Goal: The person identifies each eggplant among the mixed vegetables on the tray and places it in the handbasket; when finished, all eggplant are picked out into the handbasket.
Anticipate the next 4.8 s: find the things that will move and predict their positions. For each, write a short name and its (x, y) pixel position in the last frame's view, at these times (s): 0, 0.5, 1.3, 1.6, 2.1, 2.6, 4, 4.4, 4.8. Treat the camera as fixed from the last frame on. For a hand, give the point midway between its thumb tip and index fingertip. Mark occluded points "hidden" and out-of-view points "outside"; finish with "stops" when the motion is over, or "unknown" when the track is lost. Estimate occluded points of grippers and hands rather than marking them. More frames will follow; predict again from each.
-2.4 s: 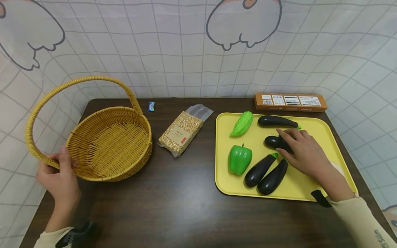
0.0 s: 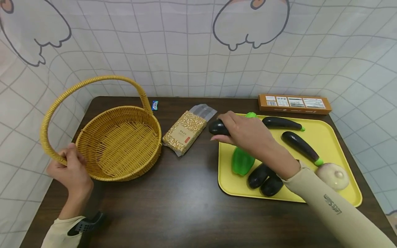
long dark purple eggplant: (228, 130) (180, 120) (118, 136) (117, 131) (122, 125) (120, 132) (124, 132) stops
right hand: (217, 129) (171, 122) (110, 142) (105, 138) (109, 134) (105, 136) (168, 133) (221, 108) (249, 106)

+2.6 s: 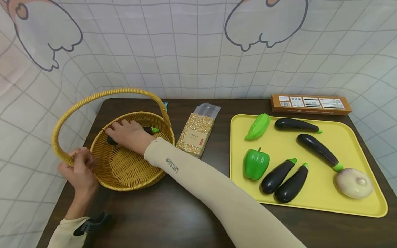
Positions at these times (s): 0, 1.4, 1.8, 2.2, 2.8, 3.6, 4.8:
long dark purple eggplant: (297, 125) (297, 125) (297, 125) (295, 125) (294, 125) (293, 125) (289, 119)
right hand: (117, 138) (178, 141) (234, 115) (264, 112) (279, 124) (277, 125) (270, 118)

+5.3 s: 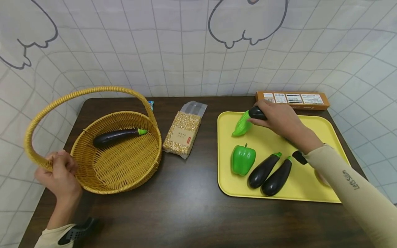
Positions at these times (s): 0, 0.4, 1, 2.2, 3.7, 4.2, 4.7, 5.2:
long dark purple eggplant: (267, 115) (252, 116) (222, 119) (153, 129) (103, 142) (105, 143) (106, 145) (114, 148)
right hand: (250, 116) (235, 117) (207, 120) (142, 135) (95, 148) (97, 148) (99, 146) (102, 143)

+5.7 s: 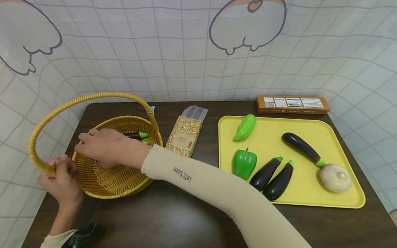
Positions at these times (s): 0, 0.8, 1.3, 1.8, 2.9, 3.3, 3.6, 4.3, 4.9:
long dark purple eggplant: (302, 148) (302, 148) (302, 148) (302, 148) (302, 145) (301, 144) (297, 140) (291, 134) (272, 129)
right hand: (93, 156) (131, 158) (204, 117) (256, 113) (283, 139) (282, 136) (281, 132) (273, 128) (254, 127)

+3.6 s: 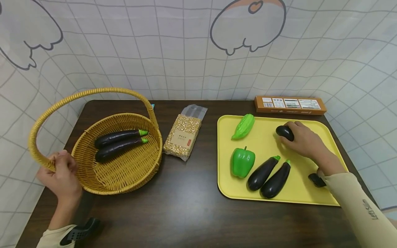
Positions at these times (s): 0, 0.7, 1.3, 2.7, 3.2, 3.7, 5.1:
long dark purple eggplant: (295, 139) (289, 133) (270, 128) (177, 135) (145, 145) (119, 146) (116, 156)
right hand: (278, 132) (271, 127) (253, 126) (163, 138) (131, 153) (104, 156) (106, 164)

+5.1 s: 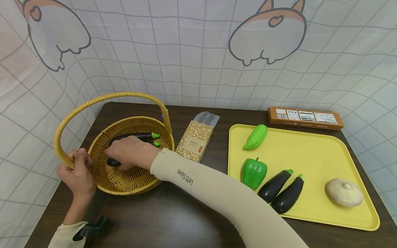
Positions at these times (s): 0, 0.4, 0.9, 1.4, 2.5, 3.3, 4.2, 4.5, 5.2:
short dark purple eggplant: (274, 187) (274, 187) (274, 187) (274, 187) (274, 187) (274, 187) (277, 190) (276, 190) (284, 181)
right hand: (119, 164) (120, 164) (126, 156) (172, 149) (233, 140) (268, 156) (268, 185) (266, 188) (272, 180)

